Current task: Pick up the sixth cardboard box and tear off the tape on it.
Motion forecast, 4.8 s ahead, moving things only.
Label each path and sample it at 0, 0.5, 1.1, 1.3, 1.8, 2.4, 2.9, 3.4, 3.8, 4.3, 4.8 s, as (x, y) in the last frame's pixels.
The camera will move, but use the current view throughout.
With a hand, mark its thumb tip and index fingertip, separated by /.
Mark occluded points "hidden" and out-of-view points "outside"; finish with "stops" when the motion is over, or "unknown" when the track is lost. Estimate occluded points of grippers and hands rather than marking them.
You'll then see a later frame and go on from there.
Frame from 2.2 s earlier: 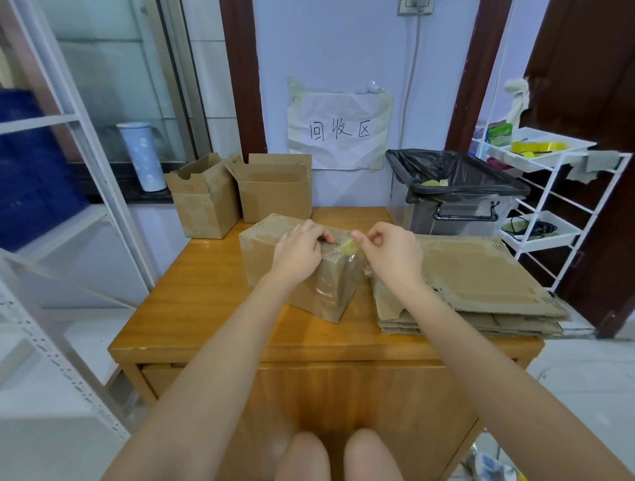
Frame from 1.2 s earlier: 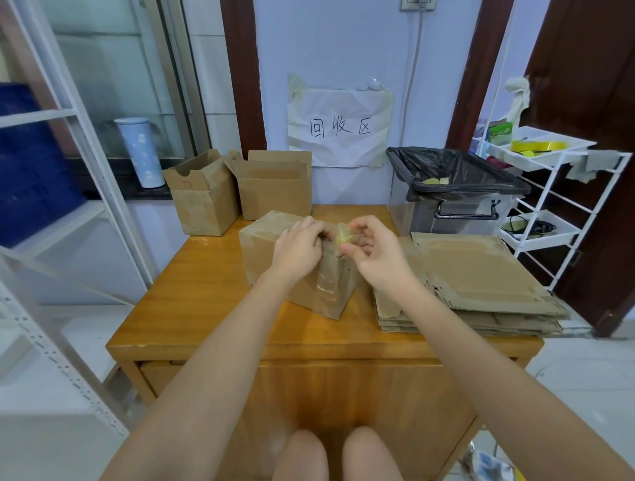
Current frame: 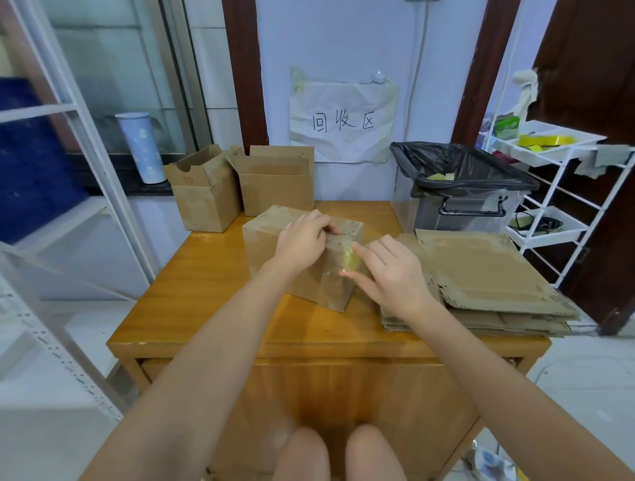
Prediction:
small brown cardboard box: (303, 258) (302, 259) (302, 258) (301, 257) (301, 255) (301, 256) (302, 254) (299, 256) (299, 253) (297, 249) (306, 244)
piece of yellowish clear packing tape: (348, 258) (349, 269) (341, 266) (339, 264) (342, 266) (339, 276) (334, 284) (352, 260) (375, 245) (392, 227) (403, 212)
left hand: (318, 226)/(338, 229) (318, 227)/(337, 229) (318, 227)/(338, 229) (317, 227)/(335, 228) (320, 225)/(336, 226) (318, 226)/(334, 227) (319, 225)/(333, 226) (319, 227)/(332, 225) (321, 224)/(331, 222) (324, 220)/(328, 217) (330, 219)/(333, 211)
right hand: (341, 265)/(358, 244) (351, 272)/(349, 259) (345, 259)/(348, 262) (337, 260)/(347, 253) (341, 266)/(351, 249) (342, 283)/(344, 268) (345, 294)/(336, 277) (343, 271)/(351, 242) (375, 248)/(370, 229) (376, 224)/(376, 222) (393, 218)/(403, 200)

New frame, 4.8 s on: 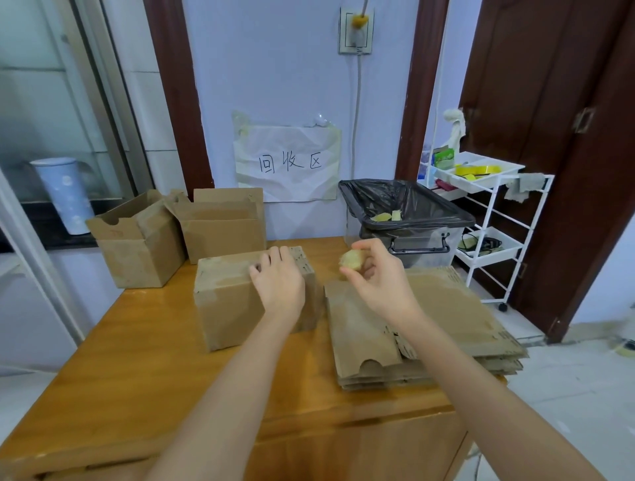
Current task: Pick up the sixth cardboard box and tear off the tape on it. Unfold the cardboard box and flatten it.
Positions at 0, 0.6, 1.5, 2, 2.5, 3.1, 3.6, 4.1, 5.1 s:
small brown cardboard box: (255, 297) (270, 277) (272, 271) (272, 270) (263, 279) (252, 312) (242, 321) (245, 330) (249, 336)
piece of yellowish clear packing tape: (351, 260) (379, 217) (385, 206) (383, 210) hidden hidden hidden hidden hidden
left hand: (279, 268)/(282, 258) (316, 244)/(297, 244) (317, 247)/(301, 257) (317, 243)/(302, 250) (305, 251)/(294, 249) (271, 287)/(276, 275) (222, 291)/(223, 281) (203, 256)/(224, 275) (227, 332)/(226, 310)
right hand: (342, 267)/(350, 247) (365, 226)/(377, 202) (390, 208)/(388, 202) (385, 199)/(395, 208) (335, 210)/(338, 212) (273, 271)/(267, 272) (269, 282)/(268, 282) (253, 308)/(261, 269) (289, 306)/(285, 314)

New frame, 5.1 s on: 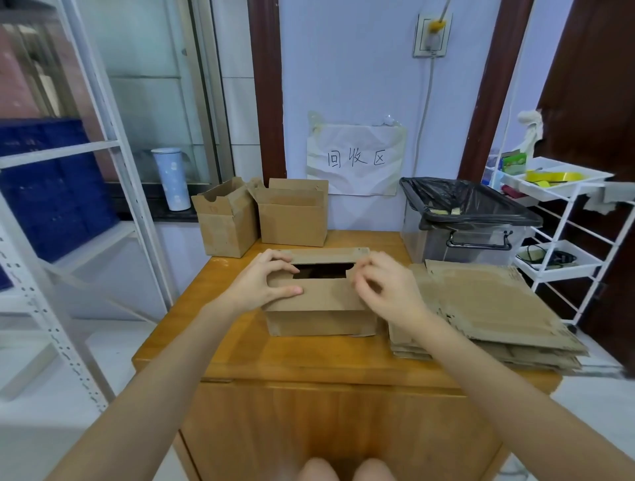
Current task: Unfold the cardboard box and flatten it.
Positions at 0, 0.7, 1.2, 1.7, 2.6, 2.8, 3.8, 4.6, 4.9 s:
small brown cardboard box: (320, 295) (323, 285) (326, 291) (323, 282) (319, 280) (319, 279) (308, 265) (306, 296) (305, 295)
left hand: (304, 288)/(300, 274) (303, 287)/(300, 272) (304, 286)/(301, 276) (301, 284)/(299, 274) (250, 261)/(250, 252) (246, 263)/(235, 242) (252, 242)/(255, 257) (252, 288)/(256, 281) (254, 327)/(247, 295)
right hand: (357, 272)/(352, 281) (355, 230)/(368, 241) (357, 244)/(365, 249) (340, 235)/(363, 233) (395, 257)/(393, 268) (402, 253)/(395, 266) (359, 235)/(365, 250) (350, 277)/(358, 291) (348, 275)/(357, 287)

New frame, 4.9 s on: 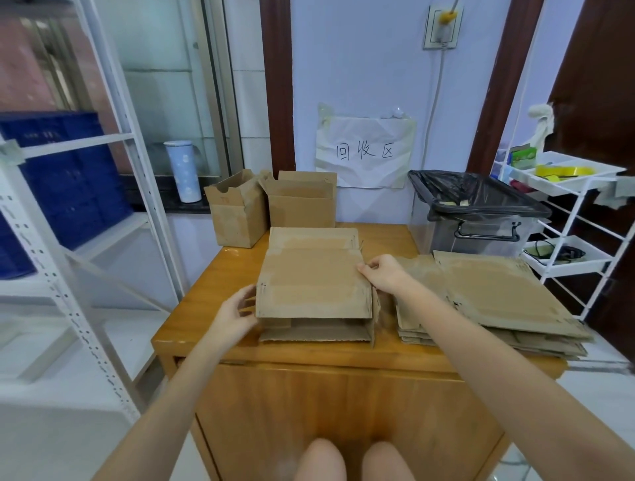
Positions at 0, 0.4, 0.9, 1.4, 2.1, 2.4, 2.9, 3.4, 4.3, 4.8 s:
small brown cardboard box: (316, 283) (314, 282) (318, 283) (317, 284) (315, 283) (311, 284) (289, 300) (292, 307) (304, 284) (431, 269)
left hand: (267, 312)/(259, 283) (297, 316)/(266, 292) (302, 309)/(262, 297) (281, 316)/(268, 298) (255, 245)/(261, 234) (313, 260)/(306, 246) (285, 294)/(282, 280) (278, 304)/(268, 289) (298, 282)/(265, 270) (423, 270)/(382, 257)
right hand: (357, 263)/(366, 276) (321, 310)/(321, 258) (331, 284)/(331, 276) (331, 285)/(328, 279) (350, 254)/(353, 238) (350, 259)/(350, 247) (312, 296)/(317, 276) (311, 306)/(327, 287) (325, 284)/(355, 278) (449, 269)/(487, 268)

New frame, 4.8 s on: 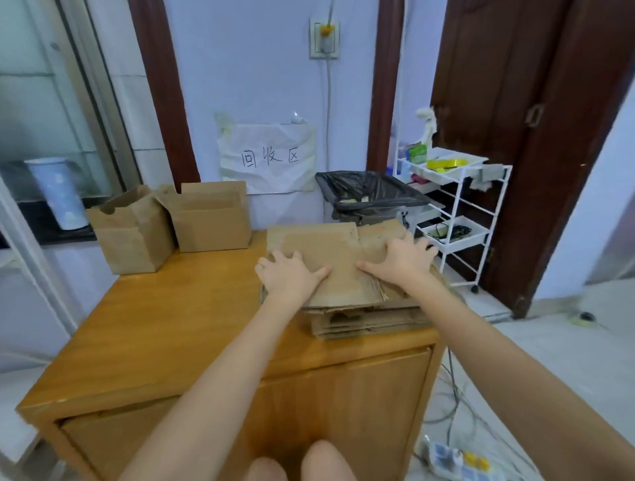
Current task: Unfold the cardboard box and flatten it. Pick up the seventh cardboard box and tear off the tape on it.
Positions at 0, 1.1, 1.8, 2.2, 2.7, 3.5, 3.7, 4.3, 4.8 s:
small brown cardboard box: (342, 264) (372, 293) (376, 307) (378, 303) (383, 289) (398, 286) stops
left hand: (332, 266)/(296, 259) (360, 279)/(336, 268) (362, 276)/(343, 262) (359, 274)/(343, 261) (325, 258)/(322, 248) (208, 260)/(194, 247) (207, 259)/(193, 245) (209, 238)/(175, 223) (215, 239)/(178, 222)
right hand: (355, 262)/(388, 256) (391, 276)/(412, 265) (374, 273)/(379, 258) (377, 272)/(381, 259) (357, 257)/(363, 255) (248, 249)/(261, 244) (246, 246)/(256, 241) (238, 234)/(257, 213) (237, 241)/(261, 216)

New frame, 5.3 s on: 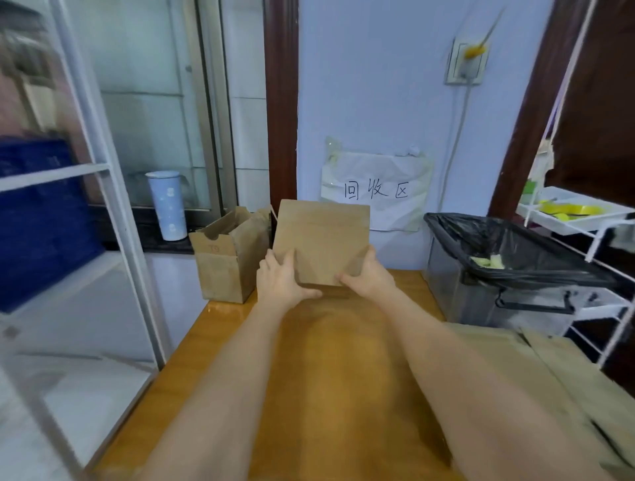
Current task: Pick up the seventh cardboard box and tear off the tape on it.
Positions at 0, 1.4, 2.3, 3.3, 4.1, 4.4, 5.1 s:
small brown cardboard box: (321, 243) (354, 294) (351, 352) (365, 375) stops
left hand: (323, 290)/(288, 245) (345, 267)/(319, 270) (347, 297)/(312, 305) (364, 382)/(353, 342) (366, 363)/(351, 339) (370, 377)/(353, 339) (364, 354)/(359, 336)
right hand: (334, 273)/(369, 245) (382, 281)/(399, 263) (373, 306)/(378, 291) (363, 368)/(378, 334) (364, 366)/(379, 334) (365, 364)/(382, 338) (365, 385)/(378, 338)

